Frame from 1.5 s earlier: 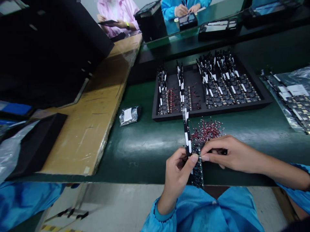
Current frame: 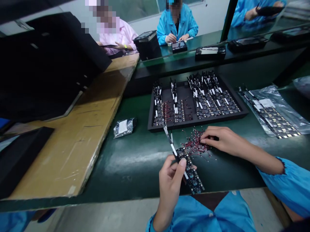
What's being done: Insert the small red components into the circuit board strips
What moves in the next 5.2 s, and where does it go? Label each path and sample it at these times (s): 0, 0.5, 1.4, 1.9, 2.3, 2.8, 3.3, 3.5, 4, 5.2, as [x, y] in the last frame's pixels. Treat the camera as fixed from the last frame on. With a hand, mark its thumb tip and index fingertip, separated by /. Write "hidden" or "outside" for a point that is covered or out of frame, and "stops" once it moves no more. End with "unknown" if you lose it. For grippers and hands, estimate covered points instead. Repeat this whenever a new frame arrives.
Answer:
left hand: [183, 162]/[183, 158] [188, 162]/[185, 155] [190, 165]/[189, 161] [191, 165]/[189, 161] [190, 164]/[189, 160] [191, 164]/[192, 164] [188, 163]/[188, 161] [185, 162]/[185, 159] stops
right hand: [203, 140]/[201, 142] [203, 142]/[200, 141] [199, 167]/[197, 167] [199, 166]/[198, 167] [198, 168]/[193, 167] [198, 169]/[192, 168] [204, 154]/[201, 156] [210, 129]/[207, 130] [211, 145]/[207, 143] [208, 132]/[203, 132]

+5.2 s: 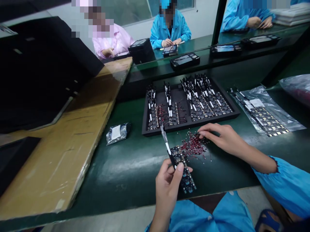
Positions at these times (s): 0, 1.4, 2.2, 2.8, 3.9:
left hand: [181, 166]/[180, 161] [186, 168]/[182, 158] stops
right hand: [202, 134]/[198, 134] [195, 168]/[190, 169] [197, 171]/[192, 171] [195, 173]/[190, 174] [196, 168]/[198, 171]

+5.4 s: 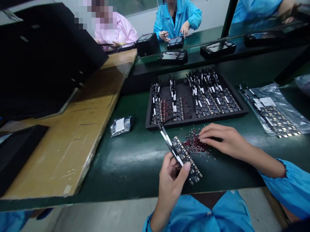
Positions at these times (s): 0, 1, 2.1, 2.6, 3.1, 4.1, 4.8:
black circuit board strip with ribbon cables: [186, 159] [184, 156] [187, 155] [186, 154] [187, 156] [181, 154] [181, 154]
left hand: [189, 164]/[183, 153] [188, 162]/[182, 151] [192, 166]/[185, 154] [191, 165]/[184, 151] [192, 166]/[186, 152] [187, 164]/[179, 151] [186, 162]/[178, 149]
right hand: [204, 141]/[198, 141] [203, 168]/[198, 170] [200, 164]/[200, 167] [199, 167]/[197, 168] [198, 166]/[198, 170] [200, 140]/[194, 139] [201, 140]/[197, 141]

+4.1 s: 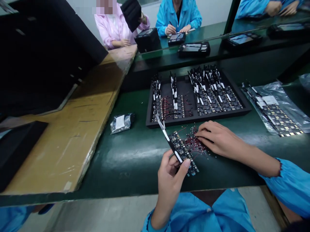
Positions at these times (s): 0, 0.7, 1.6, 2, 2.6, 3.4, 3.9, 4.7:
black circuit board strip with ribbon cables: [182, 152] [182, 152] [180, 147] [183, 149] [185, 149] [186, 145] [185, 145] [195, 150]
left hand: [188, 162]/[180, 149] [186, 160]/[178, 147] [188, 160]/[176, 142] [189, 162]/[179, 143] [191, 163]/[181, 143] [192, 163]/[182, 148] [191, 163]/[182, 149] [198, 169]/[190, 154]
right hand: [201, 138]/[195, 137] [202, 138]/[198, 139] [201, 163]/[199, 166] [202, 164]/[200, 169] [202, 169]/[198, 170] [200, 170]/[199, 167] [197, 166]/[199, 167] [207, 135]/[201, 125]

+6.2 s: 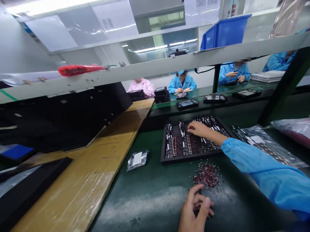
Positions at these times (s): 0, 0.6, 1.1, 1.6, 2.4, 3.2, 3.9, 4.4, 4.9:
pair of black circuit board strips with ribbon cables: hidden [208, 140] [209, 140] [205, 155] [193, 199] [196, 200] [196, 202] [201, 207] [203, 212]
left hand: [207, 202]/[204, 186] [206, 200]/[207, 192] [206, 200]/[205, 191] [196, 198]/[196, 182] [199, 203]/[191, 193] [201, 202]/[192, 191] [195, 199]/[192, 192] [199, 199]/[193, 187] [199, 198]/[196, 191]
right hand: [189, 132]/[188, 129] [206, 131]/[206, 128] [205, 128]/[204, 126] unknown

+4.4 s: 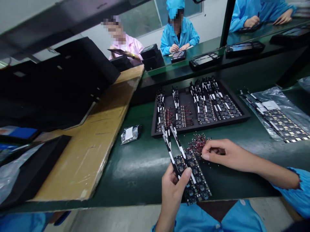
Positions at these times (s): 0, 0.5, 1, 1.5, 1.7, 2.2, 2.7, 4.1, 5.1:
pair of black circuit board strips with ribbon cables: [191, 177] [193, 180] [193, 185] [194, 186] [195, 186] [195, 185] [195, 184] [193, 187] [191, 189]
left hand: [189, 171]/[184, 158] [189, 170]/[188, 162] [192, 171]/[189, 163] [192, 173]/[190, 164] [192, 172]/[190, 163] [192, 171]/[190, 163] [192, 171]/[189, 161] [190, 171]/[188, 173] [191, 171]/[188, 173]
right hand: [204, 158]/[205, 160] [202, 160]/[204, 164] [203, 160]/[205, 165] [203, 159]/[204, 164] [202, 159]/[204, 163] [202, 160]/[202, 162] [201, 159]/[202, 162] [200, 167]/[199, 171] [200, 170]/[199, 169]

